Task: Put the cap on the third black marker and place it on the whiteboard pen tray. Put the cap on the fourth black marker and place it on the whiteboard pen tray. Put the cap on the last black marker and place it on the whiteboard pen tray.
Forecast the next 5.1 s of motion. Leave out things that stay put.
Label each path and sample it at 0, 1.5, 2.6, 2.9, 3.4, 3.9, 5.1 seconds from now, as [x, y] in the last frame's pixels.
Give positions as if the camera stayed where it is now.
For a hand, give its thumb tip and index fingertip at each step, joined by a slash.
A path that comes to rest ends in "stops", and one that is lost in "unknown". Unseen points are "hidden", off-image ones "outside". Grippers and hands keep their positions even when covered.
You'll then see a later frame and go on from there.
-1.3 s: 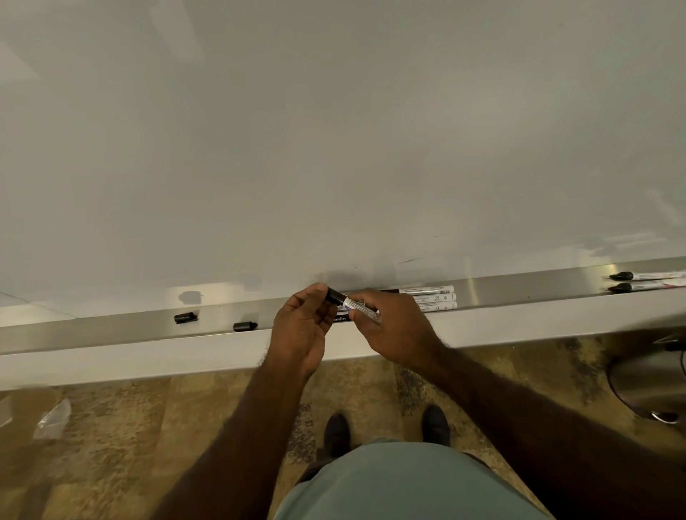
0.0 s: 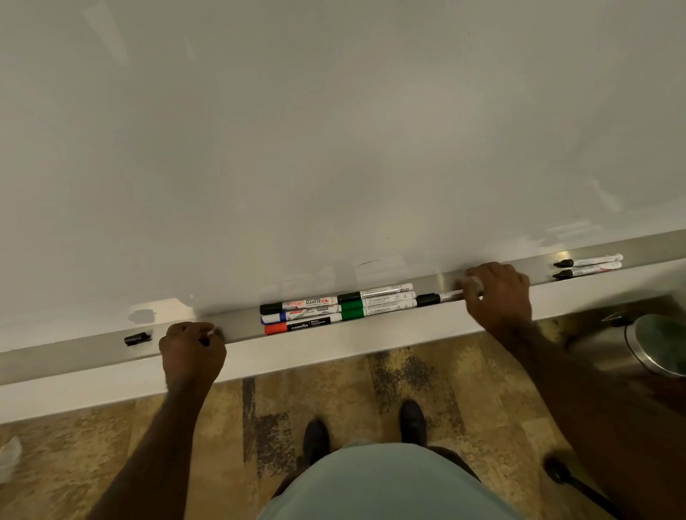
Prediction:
black marker with blue lettering: [588, 261] [505, 261] [372, 309] [377, 303] [455, 274] [461, 273] [461, 273]
black marker with red stripe: [588, 270] [588, 270] [588, 270] [588, 270] [588, 270] [588, 270] [446, 284]
black marker cap: [207, 337] [247, 308] [332, 309] [344, 302] [427, 283] [425, 290] [425, 290]
black marker cap: [137, 339] [137, 339] [137, 339] [137, 339] [137, 339] [140, 339] [261, 315]
left hand: [209, 337]/[214, 331] [239, 303]/[239, 299] [323, 304]/[326, 297] [332, 301]/[336, 298] [215, 322]/[218, 319] [142, 352]/[137, 335] [254, 313]/[255, 307]
right hand: [469, 282]/[470, 279] [475, 263]/[476, 257] [335, 310]/[340, 301] [345, 308]/[352, 301] [459, 296]/[435, 278] [472, 277]/[465, 274] [435, 288]/[425, 275]

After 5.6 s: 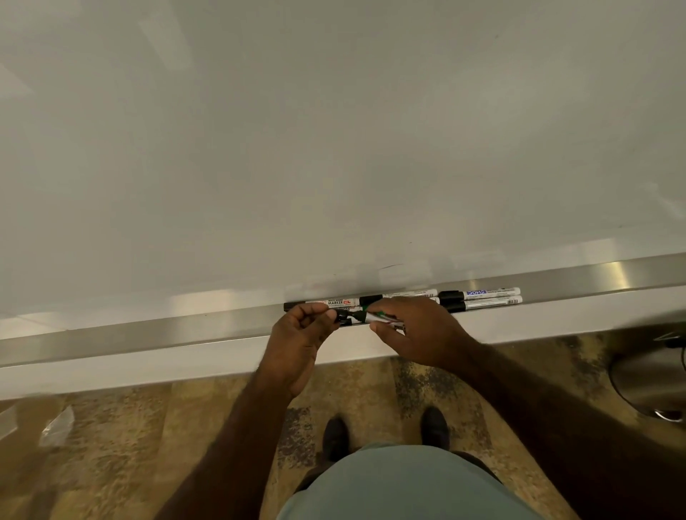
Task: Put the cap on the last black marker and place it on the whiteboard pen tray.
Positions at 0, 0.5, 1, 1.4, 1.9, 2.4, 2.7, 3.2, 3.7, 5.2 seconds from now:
black marker with red stripe: [379, 318] [389, 324] [449, 280] [467, 284] [475, 284] stops
black marker cap: [340, 316] [363, 320] [426, 279] [446, 285] stops
left hand: [332, 315]/[327, 307] [352, 316]/[353, 313] [306, 291]/[313, 295] [280, 311]/[285, 313] [289, 316]/[276, 308] [283, 320]/[281, 307] [307, 312]/[291, 305] [316, 300]/[286, 307] [287, 321]/[271, 309] [307, 326]/[282, 307]
right hand: [373, 324]/[367, 310] [377, 327]/[381, 329] [458, 292]/[451, 275] [481, 293]/[477, 285] [485, 280]/[516, 277] [495, 281]/[511, 278] [489, 284]/[511, 279] [436, 284]/[519, 267] [438, 283]/[524, 265] [487, 300]/[508, 280]

